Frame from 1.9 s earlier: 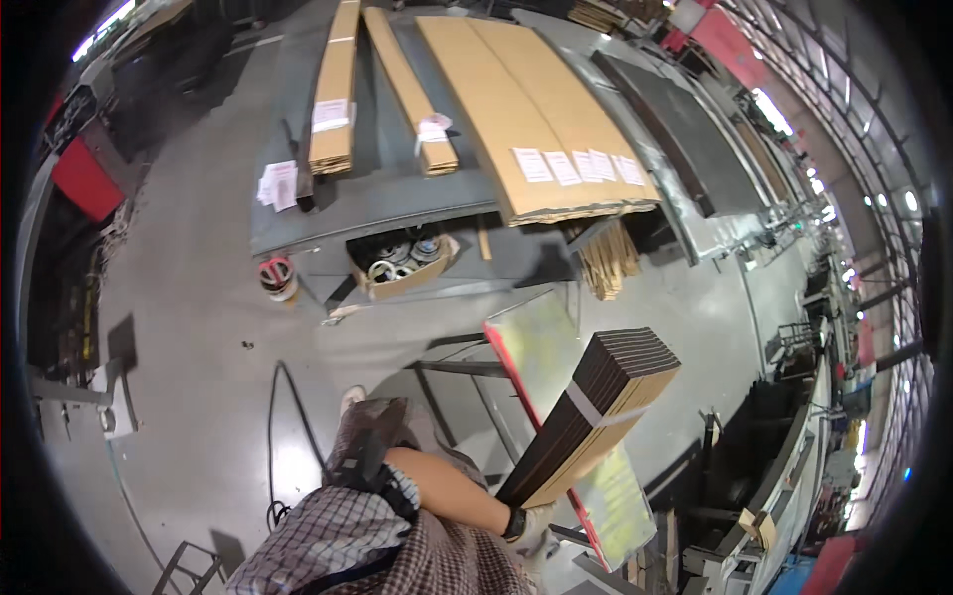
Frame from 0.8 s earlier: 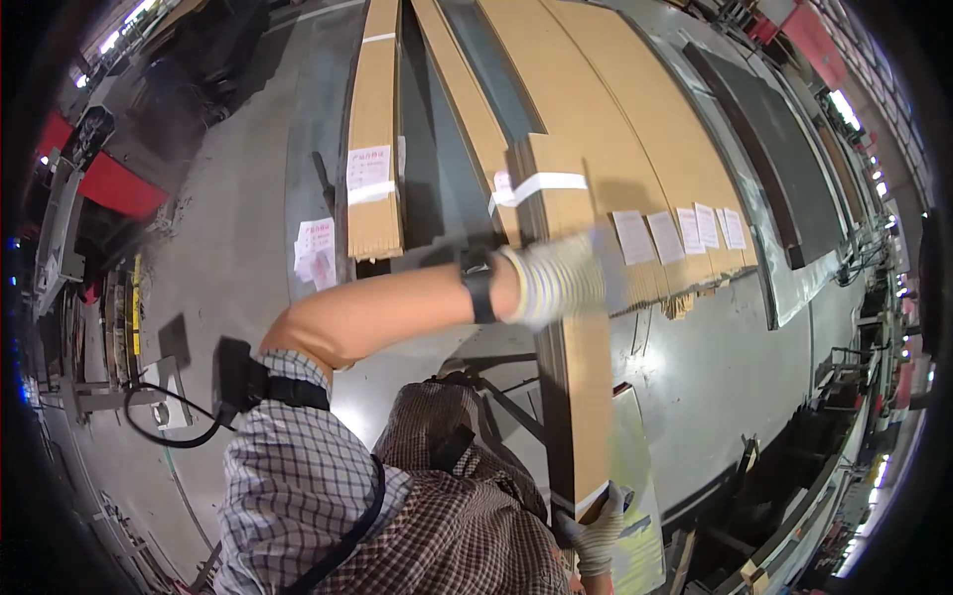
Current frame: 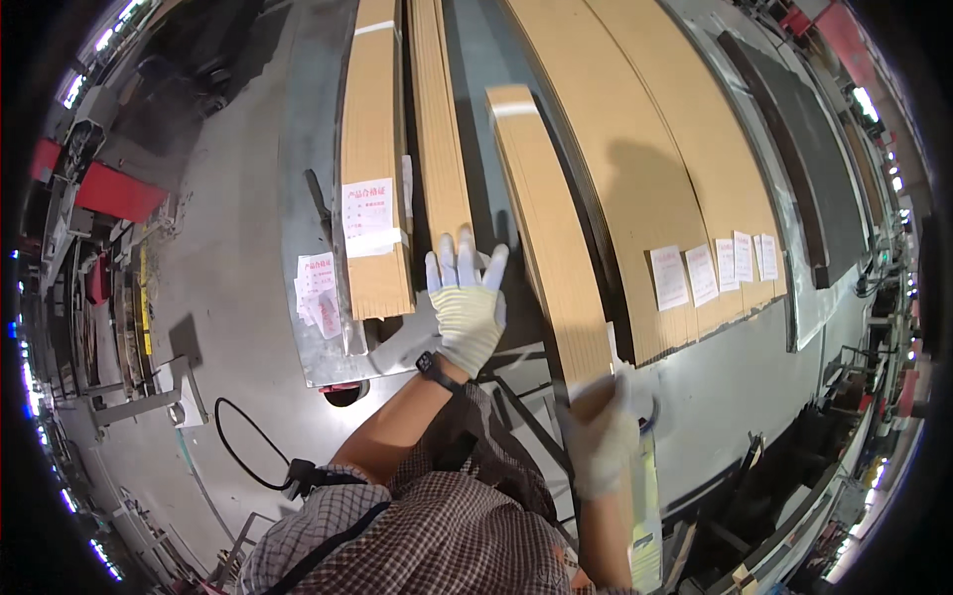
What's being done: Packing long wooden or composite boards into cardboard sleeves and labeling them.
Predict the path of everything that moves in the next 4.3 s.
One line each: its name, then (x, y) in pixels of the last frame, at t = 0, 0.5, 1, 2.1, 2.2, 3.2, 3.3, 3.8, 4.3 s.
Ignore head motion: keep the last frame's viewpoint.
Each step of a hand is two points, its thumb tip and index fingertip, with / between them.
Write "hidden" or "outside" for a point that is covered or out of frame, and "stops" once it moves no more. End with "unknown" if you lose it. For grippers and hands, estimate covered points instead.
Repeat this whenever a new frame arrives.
taped bundle of cardboard-sleeved boards: (563, 283) (537, 260) (563, 200) (556, 205) stops
labeled bundle of cardboard-sleeved boards: (603, 149) (603, 149) (603, 149) (602, 236) (602, 239) (628, 303) (643, 322) stops
narrow taped bundle of cardboard sleeves: (436, 119) (449, 173) stops
nearly empty white tape roll: hidden hidden hidden hidden hidden (672, 377) (672, 377) (692, 428) (631, 479)
left hand: (498, 297)/(501, 255) (570, 429)/(553, 384) (563, 242)/(551, 215) (634, 317)/(611, 310) (629, 316)/(609, 311) (645, 361)/(630, 352) (653, 397)/(634, 383) (676, 449)/(672, 431) (630, 499)/(620, 441)
right hand: (563, 411)/(623, 379) (556, 491)/(605, 460) (641, 470)/(639, 477) (633, 348)/(617, 338) (634, 345)/(622, 339) (651, 404)/(650, 377) (651, 436)/(657, 403) (692, 465)/(697, 400) (628, 504)/(637, 449)

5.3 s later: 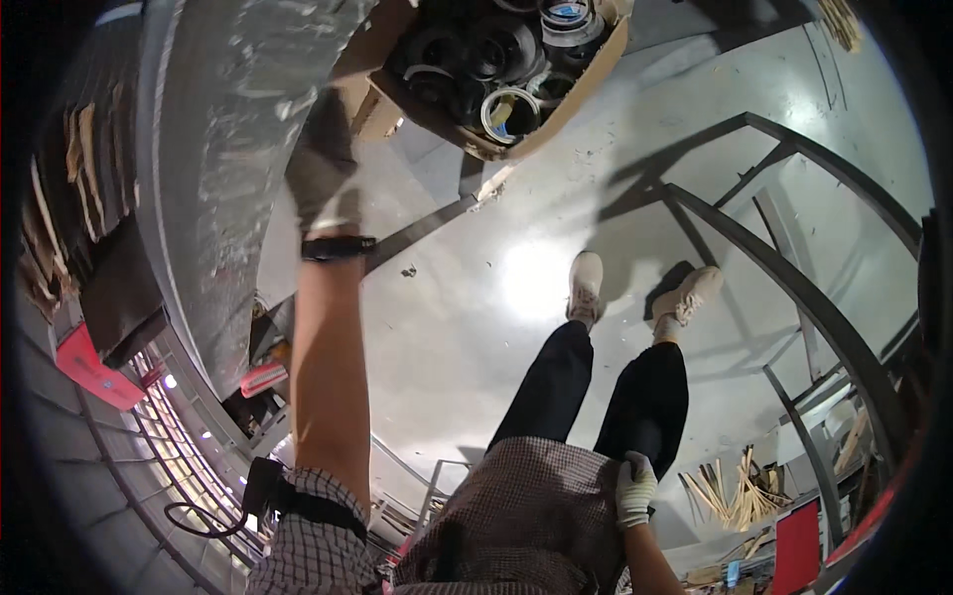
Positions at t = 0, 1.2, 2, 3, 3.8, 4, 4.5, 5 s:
white tape roll with blue core: hidden (479, 120) outside hidden hidden hidden hidden hidden
left hand: (331, 118)/(345, 97) (484, 150)/(487, 142) outside unknown

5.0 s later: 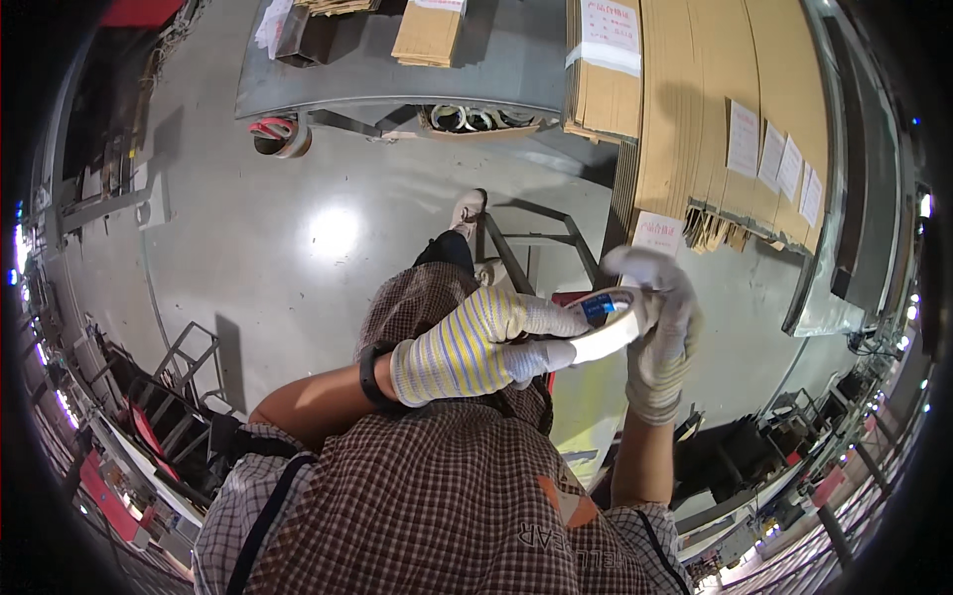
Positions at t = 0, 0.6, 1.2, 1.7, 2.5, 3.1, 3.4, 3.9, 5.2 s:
labeled bundle of cardboard-sleeved boards: (664, 134) (664, 134) (664, 134) (664, 134) (664, 160) (662, 154) (658, 166) (647, 203) (641, 217)
white tape roll with blue core: (602, 323) (594, 355) (644, 312) (689, 352) (652, 293) (642, 302) (660, 279) (660, 267) (530, 264)
left hand: (572, 354)/(583, 339) (585, 373)/(585, 358) (608, 310)/(604, 294) (586, 334)/(574, 316) (601, 271)/(610, 239) (618, 246)/(623, 243) (633, 308)/(620, 263) (629, 278)/(609, 258) (535, 257)/(551, 253)
right hand: (690, 287)/(653, 274) (626, 320)/(615, 342) (610, 350)/(635, 322) (670, 363)/(688, 335) (593, 299)/(651, 281) (613, 319)/(627, 280) (653, 273)/(655, 267) (644, 249)/(652, 267) (595, 306)/(661, 273)

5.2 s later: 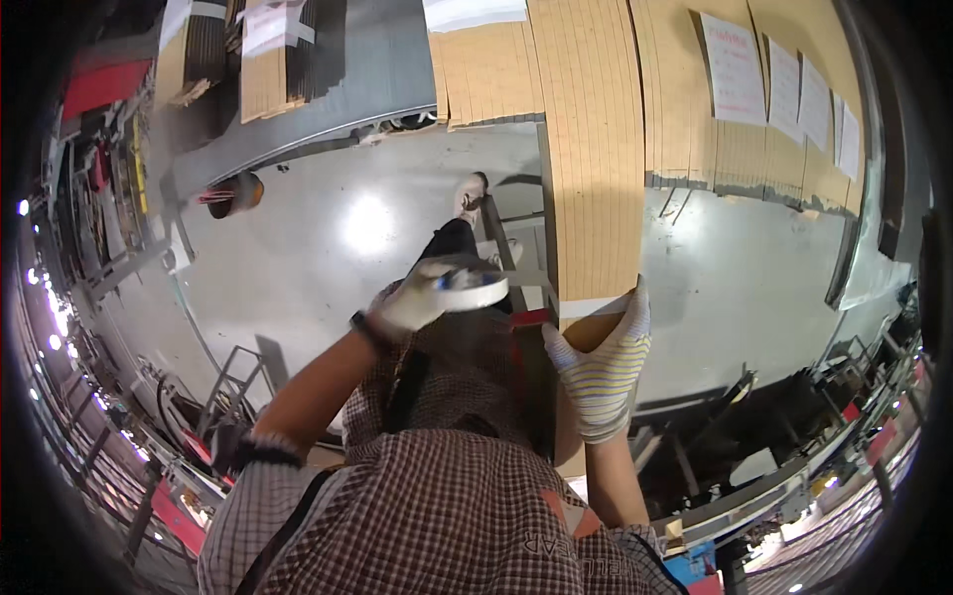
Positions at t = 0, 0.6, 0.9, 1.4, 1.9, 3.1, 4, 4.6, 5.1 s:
labeled bundle of cardboard-sleeved boards: (596, 208) (593, 223) (592, 230) (592, 362) (598, 376) (598, 376) (582, 387) (488, 509) (414, 539)
white tape roll with blue core: (469, 287) (653, 290) (650, 254) (652, 280) (678, 288) (647, 272) hidden hidden hidden
left hand: (471, 280)/(498, 267) (596, 332)/(575, 274) (582, 220)/(593, 182) (601, 308)/(576, 265) (534, 306)/(534, 297) (613, 293)/(610, 266) (629, 339)/(637, 303) (451, 442)/(510, 448) (415, 516)/(441, 479)
right hand: (554, 327)/(640, 275) (640, 285)/(634, 284) (631, 259)/(633, 242) (615, 286)/(634, 274) (655, 295)/(669, 289) (640, 269)/(647, 269) (568, 513)/(570, 483) (575, 588)/(595, 572) (421, 484)/(474, 454)

